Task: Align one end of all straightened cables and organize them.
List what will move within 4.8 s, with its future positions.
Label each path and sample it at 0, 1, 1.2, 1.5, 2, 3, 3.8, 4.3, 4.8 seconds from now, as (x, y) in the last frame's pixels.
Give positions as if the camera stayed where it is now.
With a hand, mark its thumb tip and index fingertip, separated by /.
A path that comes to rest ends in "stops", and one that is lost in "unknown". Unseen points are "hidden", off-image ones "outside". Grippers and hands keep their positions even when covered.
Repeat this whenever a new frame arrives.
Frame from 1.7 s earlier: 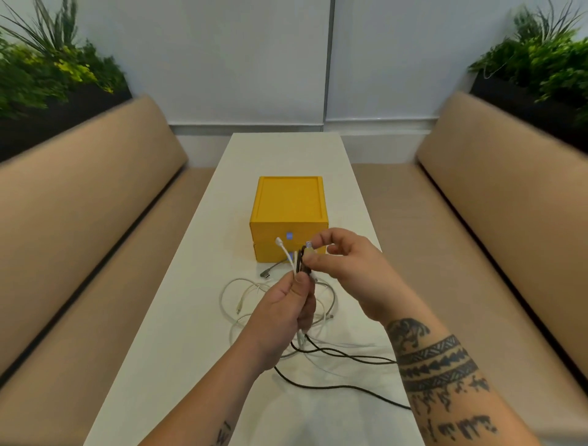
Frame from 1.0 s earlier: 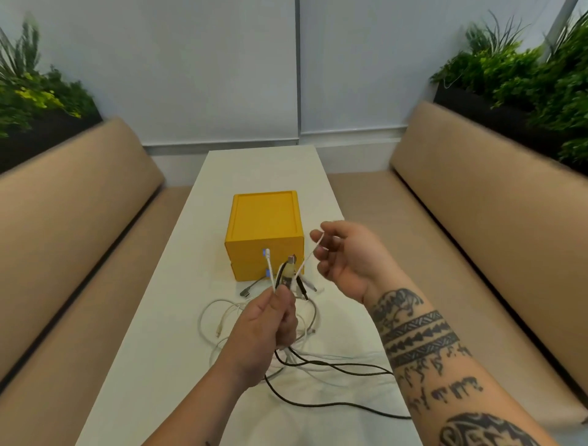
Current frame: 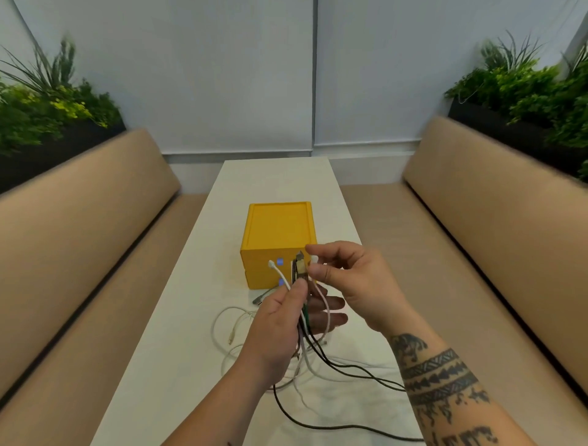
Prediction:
bundle of black and white cables: (326, 361) (325, 369) (328, 370) (331, 373) (323, 372) (312, 376) (318, 388) (324, 381) (321, 376)
left hand: (303, 280)/(326, 288) (324, 298)/(330, 312) (331, 302)/(335, 311) (332, 307)/(337, 314) (304, 283)/(320, 302) (293, 302)/(293, 327) (319, 320)/(324, 326) (305, 304)/(307, 318) (297, 301)/(301, 315)
right hand: (308, 268)/(306, 251) (316, 239)/(308, 267) (297, 241)/(299, 241) (287, 258)/(290, 247) (294, 255)/(296, 254) (336, 238)/(335, 230) (298, 254)/(281, 246) (327, 235)/(306, 235) (342, 263)/(340, 268)

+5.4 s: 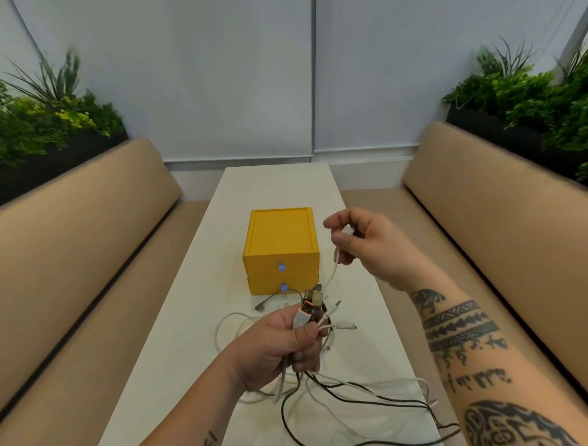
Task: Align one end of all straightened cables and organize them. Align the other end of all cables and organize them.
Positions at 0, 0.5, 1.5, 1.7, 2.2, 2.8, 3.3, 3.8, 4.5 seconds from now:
bundle of black and white cables: (326, 387) (333, 377) (322, 395) (320, 403) (326, 384) (308, 316) (277, 260) (305, 240) (297, 246)
left hand: (325, 329)/(320, 337) (317, 311)/(320, 323) (316, 313)/(313, 329) (325, 323)/(319, 334) (328, 311)/(319, 318) (252, 202)/(265, 223) (166, 191)/(168, 203) (201, 257)/(190, 289) (248, 237)/(235, 241)
right hand: (333, 236)/(326, 228) (325, 256)/(306, 249) (345, 223)/(344, 234) (333, 226)/(330, 236) (294, 287)/(294, 289) (275, 251)/(269, 259) (297, 268)/(308, 293) (304, 237)/(320, 258) (342, 257)/(351, 277)

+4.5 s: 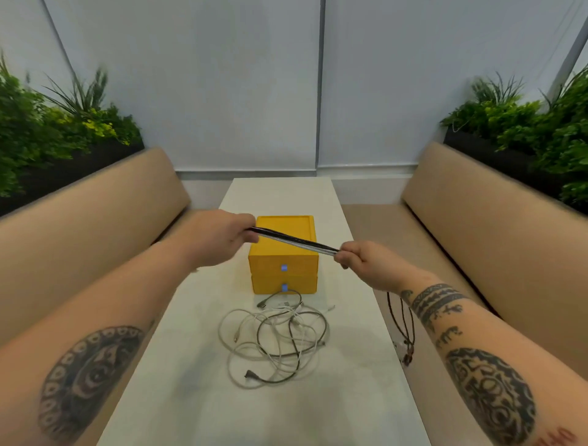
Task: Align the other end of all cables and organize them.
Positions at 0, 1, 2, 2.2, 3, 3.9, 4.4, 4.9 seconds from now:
bundle of black and white cables: (299, 242) (262, 235) (244, 324) (244, 374) (255, 424) (275, 423) stops
white charging cable: (230, 372) (230, 372) (230, 372) (230, 372) (230, 372) (230, 372) (232, 359) (265, 277)
left hand: (257, 231)/(246, 235) (255, 231)/(245, 237) (126, 304)/(125, 305) (126, 364)/(128, 366) (125, 437)/(121, 441) (204, 377)/(206, 383) (233, 354)/(231, 359) (252, 281)/(253, 281)
right hand: (337, 253)/(345, 270) (254, 241)/(258, 253) (355, 340)/(376, 351) (351, 379)/(355, 381) (380, 435)/(376, 406) (304, 392)/(302, 385) (274, 379)/(275, 372) (292, 350)/(292, 348)

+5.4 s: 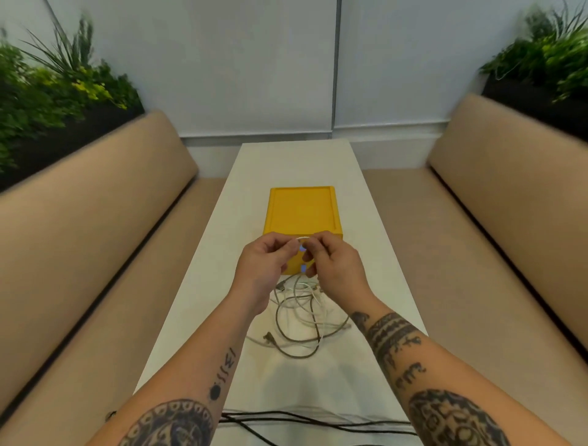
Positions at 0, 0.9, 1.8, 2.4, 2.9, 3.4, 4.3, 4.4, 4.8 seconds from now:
white charging cable: (301, 238) (306, 227) (312, 244) (320, 239) (326, 212) (301, 272) (242, 306) (242, 323) (254, 370)
left hand: (296, 240)/(301, 242) (300, 223)/(308, 230) (244, 259)/(251, 271) (289, 253)/(281, 281) (250, 197)/(249, 218) (190, 247)/(184, 264) (163, 287)/(173, 294) (145, 313)/(149, 323) (124, 375)/(114, 393)
right hand: (309, 239)/(302, 249) (311, 218)/(307, 229) (382, 214)/(374, 226) (356, 219)/(349, 226) (392, 211)/(388, 232) (417, 286)/(437, 308) (316, 317)/(323, 334) (331, 332)/(341, 342) (382, 357)/(396, 376)

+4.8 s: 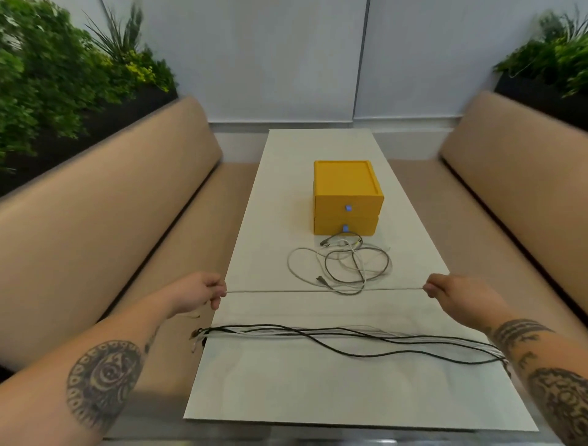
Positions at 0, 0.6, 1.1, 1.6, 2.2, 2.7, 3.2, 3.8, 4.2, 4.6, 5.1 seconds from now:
white charging cable: (323, 291) (350, 326) (343, 327) (350, 326) hidden hidden hidden hidden hidden hidden hidden
thin white charging cable: hidden hidden hidden hidden (359, 261) (358, 261) (356, 206) (373, 74) (382, 154) (372, 173) (363, 173)
left hand: (221, 290)/(218, 299) (255, 325)/(257, 329) (260, 324)/(261, 328) (275, 316)/(275, 320) (318, 282)/(305, 267) (321, 277)/(318, 283) (318, 253)/(315, 254) (348, 196)/(358, 204) (328, 176)/(340, 185) (371, 174)/(379, 180) (355, 163)/(351, 168)
right hand: (428, 281)/(439, 296) (463, 323)/(449, 324) (423, 323)/(418, 330) (414, 316)/(408, 320) (366, 280)/(367, 284) (359, 274)/(359, 276) (365, 225)/(367, 228) (399, 104)/(394, 108) (416, 144)/(413, 149) (381, 166)/(373, 179) (371, 166)/(381, 176)

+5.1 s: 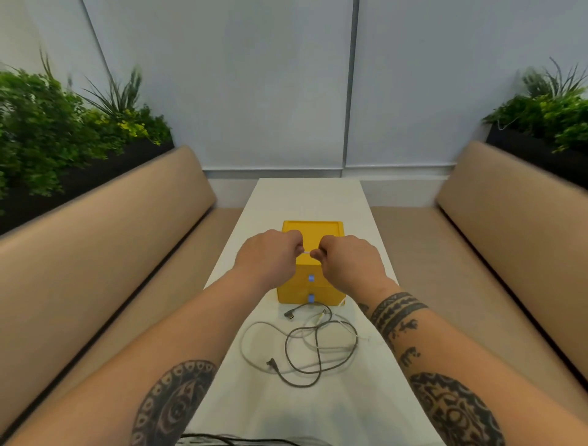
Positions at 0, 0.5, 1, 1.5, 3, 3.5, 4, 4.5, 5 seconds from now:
thin white charging cable: (307, 252) (315, 234) (312, 249) (322, 245) (271, 309) (245, 365) (240, 413) (252, 442) (264, 445)
left hand: (297, 242)/(294, 247) (296, 228)/(301, 243) (248, 235)/(253, 250) (309, 236)/(307, 256) (258, 295)/(254, 310) (156, 351)/(144, 364) (136, 403)/(128, 417) (178, 420)/(177, 426) (199, 411)/(198, 420)
right hand: (315, 246)/(328, 256) (330, 231)/(324, 241) (371, 253)/(368, 266) (334, 240)/(337, 249) (277, 315)/(276, 310) (339, 368)/(341, 386) (340, 415)/(336, 416) outside/(321, 437) (328, 438)/(326, 430)

